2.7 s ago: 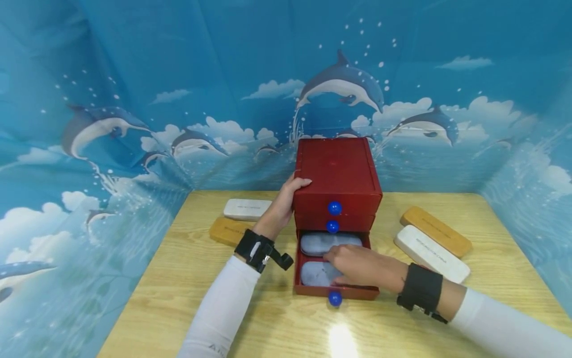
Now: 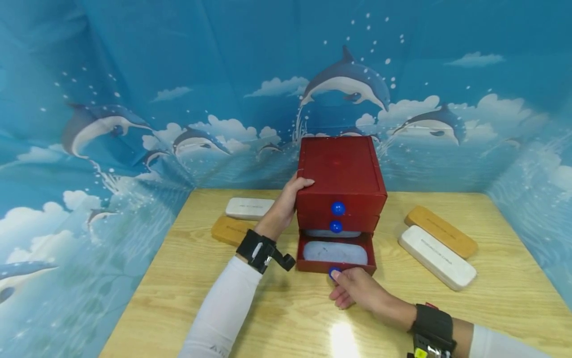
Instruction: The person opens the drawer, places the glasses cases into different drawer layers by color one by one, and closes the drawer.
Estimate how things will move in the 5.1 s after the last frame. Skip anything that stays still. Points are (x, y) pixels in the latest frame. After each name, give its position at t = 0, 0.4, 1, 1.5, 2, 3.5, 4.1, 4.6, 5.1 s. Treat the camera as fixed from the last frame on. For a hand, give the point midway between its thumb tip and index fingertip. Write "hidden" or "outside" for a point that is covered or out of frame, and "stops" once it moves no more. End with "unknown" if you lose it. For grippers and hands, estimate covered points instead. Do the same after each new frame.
red drawer with blue knob: (336, 257) (336, 250) (336, 241) (336, 237) (336, 237) (323, 238) hidden hidden hidden
right hand: (331, 280) (331, 269) (332, 254) (331, 248) (331, 248) (334, 229) (332, 234) (333, 243) (334, 257)

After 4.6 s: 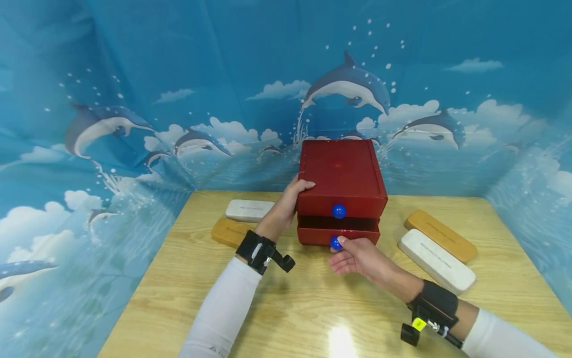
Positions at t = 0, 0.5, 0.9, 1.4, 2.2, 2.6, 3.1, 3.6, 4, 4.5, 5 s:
red drawer with blue knob: (338, 232) (338, 237) (339, 241) (339, 246) (338, 253) (339, 256) stops
right hand: (334, 245) (334, 259) (333, 265) (333, 274) (333, 289) (334, 297) (335, 305) (335, 307) (333, 311) (358, 349) (391, 318)

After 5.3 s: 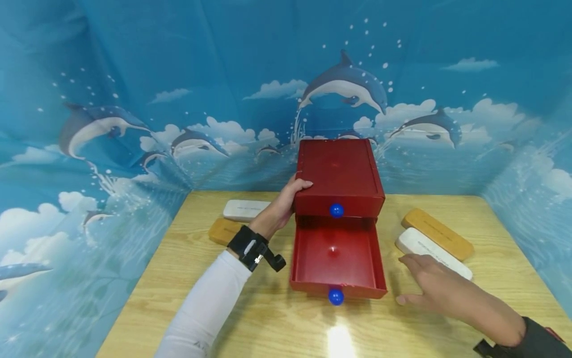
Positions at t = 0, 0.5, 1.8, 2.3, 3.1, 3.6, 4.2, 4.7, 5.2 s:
white glasses case: (433, 256) (433, 257) (434, 257) (429, 256) (428, 245) (396, 238) (354, 235) (331, 242) (336, 242)
right hand: (398, 279) (416, 262) (424, 254) (419, 254) (423, 245) (392, 240) (348, 238) (327, 246) (330, 245)

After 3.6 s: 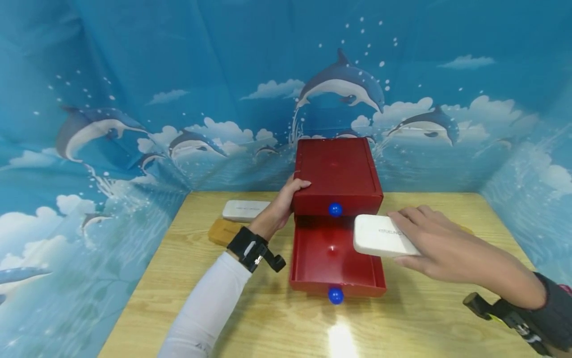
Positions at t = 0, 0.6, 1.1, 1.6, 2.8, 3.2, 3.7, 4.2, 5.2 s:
white glasses case: (394, 237) (352, 234) (329, 241) (334, 241) (334, 234) stops
right hand: (390, 238) (346, 237) (326, 246) (329, 245) (326, 238) (328, 236) (348, 203) (371, 171) (360, 180)

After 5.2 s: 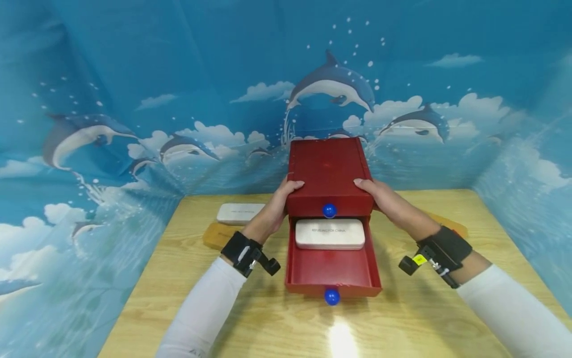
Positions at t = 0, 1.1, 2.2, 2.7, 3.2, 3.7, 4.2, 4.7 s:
white glasses case: (243, 214) (245, 213) (244, 210) (245, 213) (250, 223) (272, 232) (313, 230) (348, 244)
left hand: (300, 176) (263, 204) (255, 211) (257, 212) (262, 223) (285, 232) (327, 231) (356, 246)

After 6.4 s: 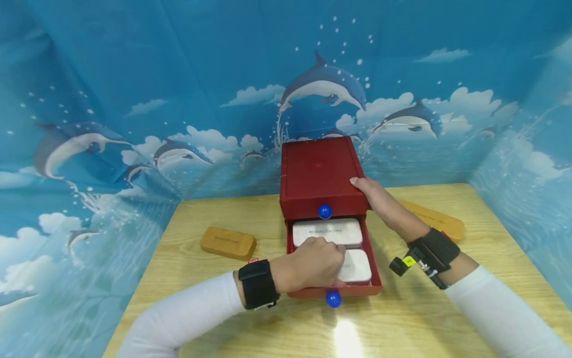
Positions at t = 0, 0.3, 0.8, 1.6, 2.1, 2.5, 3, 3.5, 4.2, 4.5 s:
red drawer with blue knob: (333, 259) (333, 259) (333, 259) (333, 259) (333, 259) (333, 259) (331, 259) (332, 257) (331, 246) (330, 245)
white glasses case: (334, 266) (333, 265) (331, 266) (328, 266) (328, 266) (328, 266) (328, 266) (329, 264) (329, 244) (328, 243)
left hand: (340, 272) (340, 271) (342, 271) (359, 304) (345, 341) (337, 339) (340, 311) (335, 307) (336, 281) (334, 279)

